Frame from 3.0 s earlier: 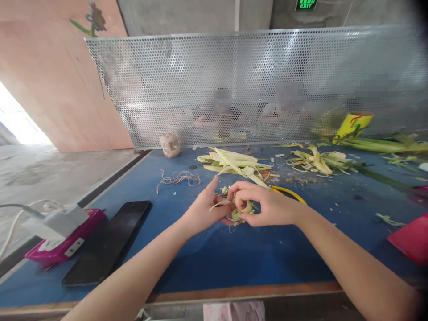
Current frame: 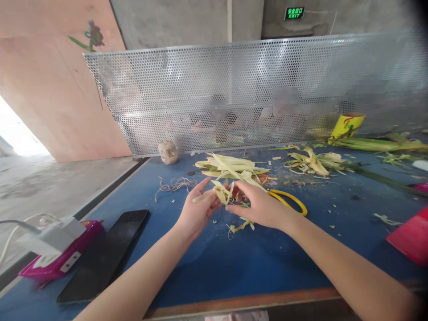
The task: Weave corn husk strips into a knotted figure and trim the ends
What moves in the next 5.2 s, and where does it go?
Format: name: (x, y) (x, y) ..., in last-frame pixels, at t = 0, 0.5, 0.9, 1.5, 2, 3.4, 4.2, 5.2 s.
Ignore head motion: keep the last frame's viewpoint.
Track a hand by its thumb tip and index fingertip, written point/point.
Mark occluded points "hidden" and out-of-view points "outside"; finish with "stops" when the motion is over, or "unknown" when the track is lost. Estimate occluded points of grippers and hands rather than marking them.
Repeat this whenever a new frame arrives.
knotted corn husk strip figure: (224, 193) (222, 188) (223, 189) (225, 188) (226, 191) (230, 197) (231, 199) (229, 189)
left hand: (219, 190)/(210, 178) (218, 186)/(206, 172) (217, 185)/(205, 172) (216, 187)/(203, 172) (220, 187)/(215, 174) (236, 202)/(225, 179) (233, 196)/(223, 178) (229, 192)/(200, 165)
right hand: (228, 208)/(229, 198) (228, 203)/(226, 187) (231, 202)/(226, 186) (239, 185)/(241, 194) (238, 195)/(237, 201) (231, 188)/(231, 194) (235, 185)/(228, 189) (229, 195)/(222, 196)

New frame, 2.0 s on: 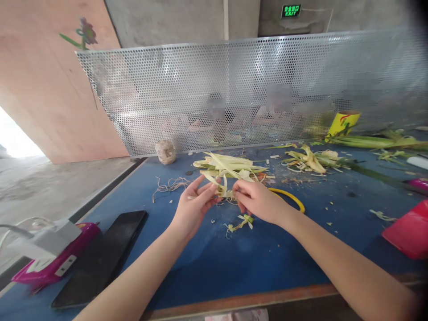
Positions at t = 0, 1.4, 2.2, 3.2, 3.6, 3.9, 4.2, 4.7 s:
knotted corn husk strip figure: (223, 191) (228, 196) (228, 199) (226, 189) (227, 190) (228, 192) stops
left hand: (218, 186)/(212, 174) (233, 201)/(223, 178) (231, 195)/(221, 177) (226, 191)/(197, 164) (235, 204)/(202, 165) (242, 210)/(209, 171) (231, 195)/(217, 178) (225, 191)/(212, 174)
right hand: (235, 194)/(235, 200) (229, 188)/(229, 193) (232, 185)/(225, 189) (226, 195)/(219, 196) (226, 197)/(221, 195) (227, 196)/(220, 194) (228, 196)/(220, 192) (230, 189)/(228, 188)

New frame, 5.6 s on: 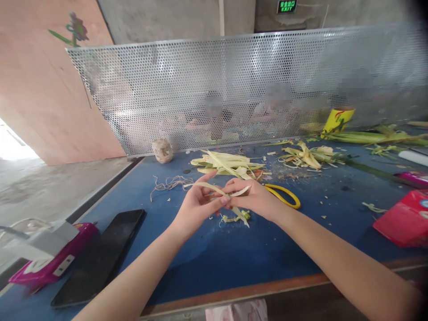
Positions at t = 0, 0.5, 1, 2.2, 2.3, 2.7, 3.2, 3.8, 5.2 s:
knotted corn husk strip figure: (228, 196) (225, 200) (219, 195) (218, 190) (219, 190) (217, 190) (215, 186) (222, 190) (221, 190)
left hand: (230, 199)/(218, 169) (229, 202)/(221, 173) (223, 191)/(206, 170) (218, 188)/(201, 171) (219, 190)/(202, 172) (220, 190)/(198, 168) (216, 188)/(195, 167) (222, 195)/(189, 164) (214, 185)/(188, 166)
right hand: (223, 203)/(216, 199) (222, 210)/(213, 201) (226, 193)/(219, 190) (224, 190)/(235, 190) (220, 199)/(231, 200) (223, 200)/(223, 207) (227, 192)/(227, 192) (218, 199)/(213, 188) (221, 194)/(219, 200)

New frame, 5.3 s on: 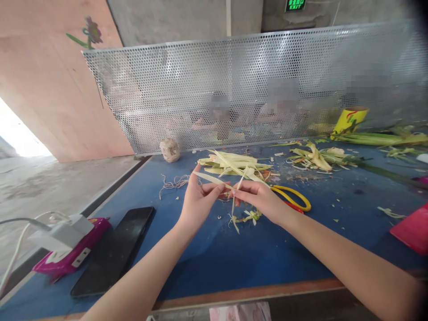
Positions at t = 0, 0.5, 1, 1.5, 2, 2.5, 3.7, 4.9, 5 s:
knotted corn husk strip figure: (231, 188) (239, 187) (240, 191) (236, 192) (233, 199) (240, 208) (232, 193) stops
left hand: (227, 184)/(203, 166) (238, 202)/(216, 173) (244, 203)/(237, 182) (238, 191)/(228, 177) (243, 194)/(228, 178) (251, 208)/(243, 189) (239, 196)/(223, 171) (234, 188)/(212, 165) (235, 188)/(210, 164)
right hand: (232, 192)/(230, 198) (233, 191)/(233, 192) (237, 184)/(232, 197) (236, 186)/(231, 190) (236, 188)/(235, 196) (236, 186)/(237, 197) (247, 190)/(241, 187) (239, 199)/(241, 192) (235, 198)/(236, 190)

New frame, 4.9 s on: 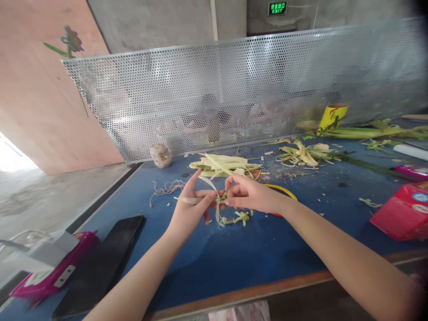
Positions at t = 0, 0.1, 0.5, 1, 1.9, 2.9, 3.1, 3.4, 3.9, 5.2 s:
knotted corn husk strip figure: (218, 197) (217, 196) (218, 202) (217, 205) (225, 191) (221, 196) (222, 198) (222, 197) (220, 197) (215, 196)
left hand: (219, 192)/(199, 170) (220, 192)/(197, 168) (221, 195)/(195, 166) (221, 197)/(193, 166) (211, 188)/(186, 167) (226, 198)/(217, 183) (227, 199)/(216, 180) (227, 199)/(215, 179) (221, 197)/(216, 180) (215, 199)/(207, 171)
right hand: (224, 203)/(227, 195) (221, 202)/(222, 194) (218, 202)/(220, 207) (216, 209)/(220, 210) (223, 192)/(229, 193) (220, 193)/(222, 201) (220, 195)/(221, 199) (221, 193)/(219, 190) (229, 185)/(222, 175) (220, 204)/(217, 197)

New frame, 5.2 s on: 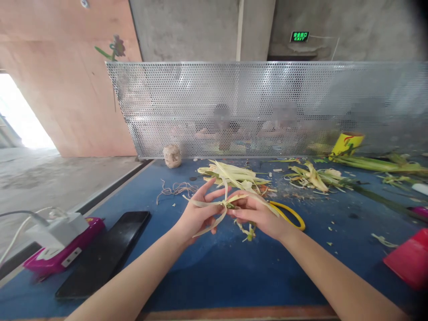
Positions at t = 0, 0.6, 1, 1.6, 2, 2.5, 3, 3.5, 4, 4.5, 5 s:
knotted corn husk strip figure: (225, 204) (227, 201) (225, 201) (204, 188) (190, 181) (196, 182) (199, 184) (201, 185) stops
small green husk sprig: (247, 232) (247, 232) (247, 232) (236, 217) (236, 215) (244, 212) stops
left hand: (226, 207)/(220, 178) (230, 203)/(214, 178) (229, 199)/(219, 187) (210, 185)/(200, 179) (197, 178)/(185, 172) (206, 182)/(192, 173) (208, 184)/(193, 174) (211, 185)/(196, 176) stops
right hand: (230, 212)/(228, 205) (227, 208)/(230, 209) (228, 212)/(230, 215) (240, 235)/(229, 211) (224, 220)/(225, 224) (243, 203)/(240, 174) (255, 193)/(243, 190) (258, 187)/(254, 188) (255, 182)/(253, 183) (249, 181)/(242, 175) (248, 189)/(245, 180)

